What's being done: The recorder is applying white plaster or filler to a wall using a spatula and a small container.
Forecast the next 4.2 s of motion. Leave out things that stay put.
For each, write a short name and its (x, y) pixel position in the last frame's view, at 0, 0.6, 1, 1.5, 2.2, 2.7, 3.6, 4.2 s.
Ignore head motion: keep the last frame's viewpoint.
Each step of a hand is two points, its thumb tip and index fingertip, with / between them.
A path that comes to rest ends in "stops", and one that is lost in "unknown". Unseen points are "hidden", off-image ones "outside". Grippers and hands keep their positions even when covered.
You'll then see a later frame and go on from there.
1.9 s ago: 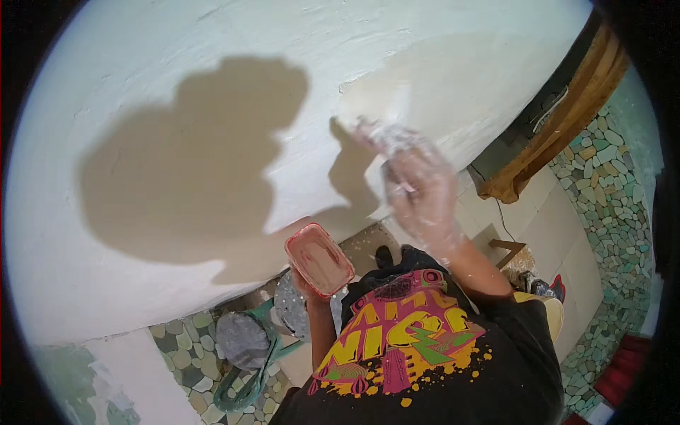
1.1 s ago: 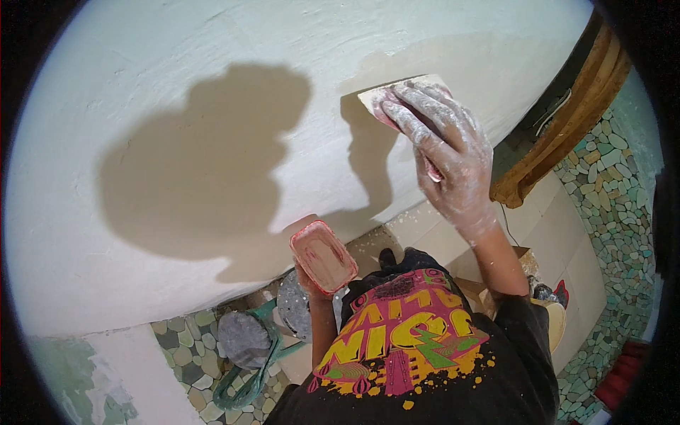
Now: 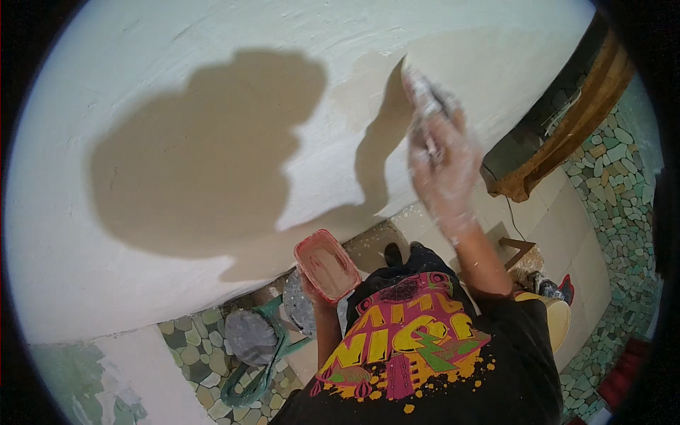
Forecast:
red plaster spatula: (418, 88) (406, 128) (399, 158) (369, 141) (399, 116) (442, 81) (365, 110) (430, 78)
right hand: (424, 131)/(414, 87) (409, 170)/(389, 136) (411, 180)/(395, 156) (377, 171)/(368, 133) (395, 154)/(376, 120) (443, 120)/(438, 77) (352, 166)/(330, 132) (437, 124)/(432, 79)

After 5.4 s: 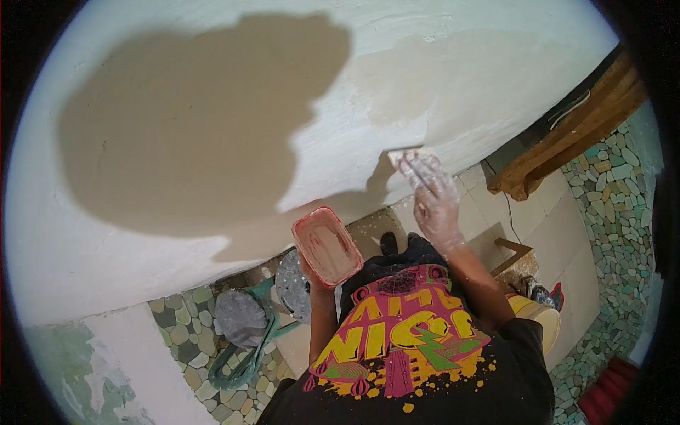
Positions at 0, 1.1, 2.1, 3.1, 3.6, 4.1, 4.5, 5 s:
red plaster spatula: (410, 163) (401, 102) (369, 148) (406, 159) (437, 150) (391, 144) (390, 153) (399, 185)
right hand: (420, 192)/(405, 168) (413, 146)/(406, 100) (394, 187)/(374, 148) (399, 183)/(388, 162) (461, 158)/(454, 141) (379, 173)/(381, 150) (371, 165)/(372, 153) (399, 200)/(397, 182)

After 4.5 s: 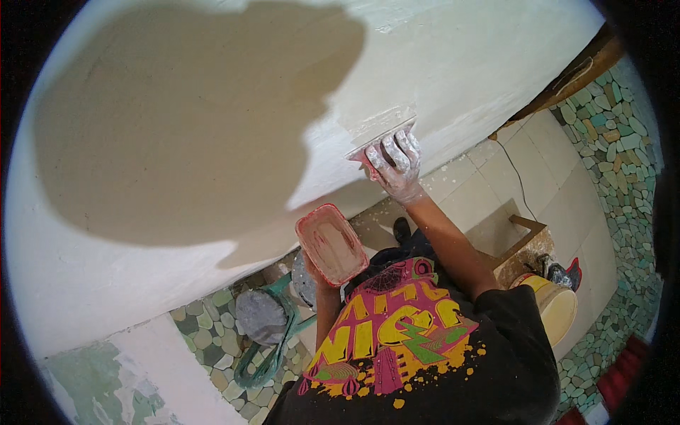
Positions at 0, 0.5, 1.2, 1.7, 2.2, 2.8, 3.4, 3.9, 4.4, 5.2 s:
red plastic plaster container: (335, 249) (337, 253) (336, 277) (313, 259) (333, 255) (339, 253) stops
red plaster spatula: (382, 147) (397, 176) (395, 126) (425, 109) (394, 140) (416, 130) (371, 136) (362, 139) (372, 110) (406, 127)
right hand: (365, 161)/(363, 149) (400, 192)/(395, 174) (397, 158)/(396, 129) (420, 144)/(423, 113) (402, 174)/(395, 146) (417, 152)/(414, 125) (388, 167)/(375, 131) (374, 167)/(365, 134) (384, 150)/(373, 112) (400, 160)/(390, 137)

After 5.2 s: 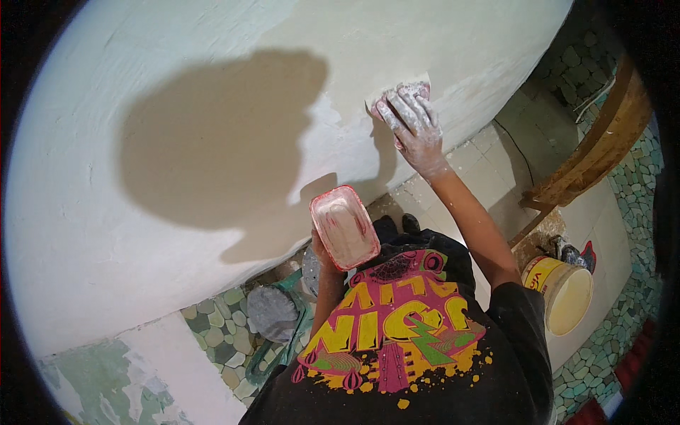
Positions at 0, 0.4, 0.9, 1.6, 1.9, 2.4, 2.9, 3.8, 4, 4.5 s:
red plaster spatula: (398, 99) (421, 105) (376, 122) (419, 68) (375, 52) (408, 26) (422, 29) (364, 121) (394, 113) (369, 132)
right hand: (397, 133)/(383, 108) (419, 130)/(415, 105) (388, 142)/(380, 116) (428, 102)/(424, 71) (394, 99)/(377, 54) (410, 65)/(402, 28) (411, 76)/(403, 43) (389, 136)/(385, 108) (397, 139)/(390, 114) (386, 150)/(376, 130)

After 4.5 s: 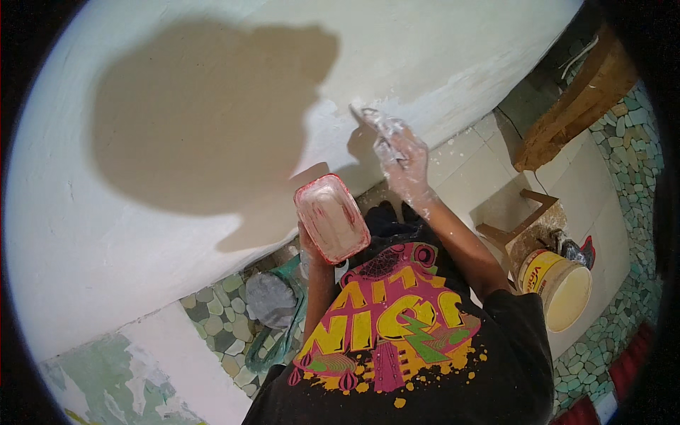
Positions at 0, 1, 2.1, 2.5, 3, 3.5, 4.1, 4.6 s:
red plastic plaster container: (331, 219) hidden (333, 227) stops
red plaster spatula: (370, 122) (405, 127) (374, 132) (338, 150) (395, 105) (379, 118) (389, 120) (399, 102)
right hand: (387, 143)/(377, 121) (408, 147)/(404, 124) (383, 154)/(374, 130) (357, 169)/(346, 142) (393, 133)/(392, 111) (387, 139)/(384, 123) (388, 151)/(373, 127) (404, 134)/(393, 108)

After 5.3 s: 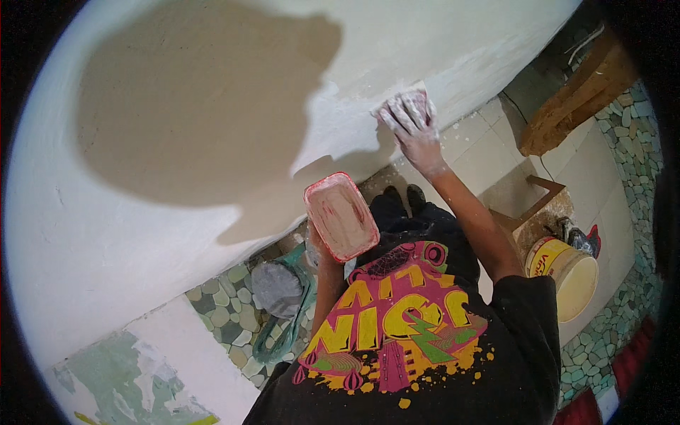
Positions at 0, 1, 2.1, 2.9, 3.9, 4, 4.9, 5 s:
red plastic plaster container: (341, 217) (342, 217) (349, 206) (365, 183) (369, 189) (369, 192) stops
red plaster spatula: (402, 107) (383, 90) (428, 149) (367, 179) (369, 186) stops
left hand: (306, 219)/(326, 196) (307, 220)/(329, 196) (308, 207)/(327, 185) (317, 170)/(346, 148) (323, 184)/(360, 159) (320, 185)/(356, 163) (338, 190)/(363, 163) (335, 188)/(361, 164)
right hand: (397, 136)/(382, 114) (385, 132)/(373, 96) (427, 163)/(427, 143) (387, 202)/(381, 180) (385, 199)/(372, 176) (386, 201)/(374, 178) (389, 206)/(378, 189) (387, 205)/(377, 189)

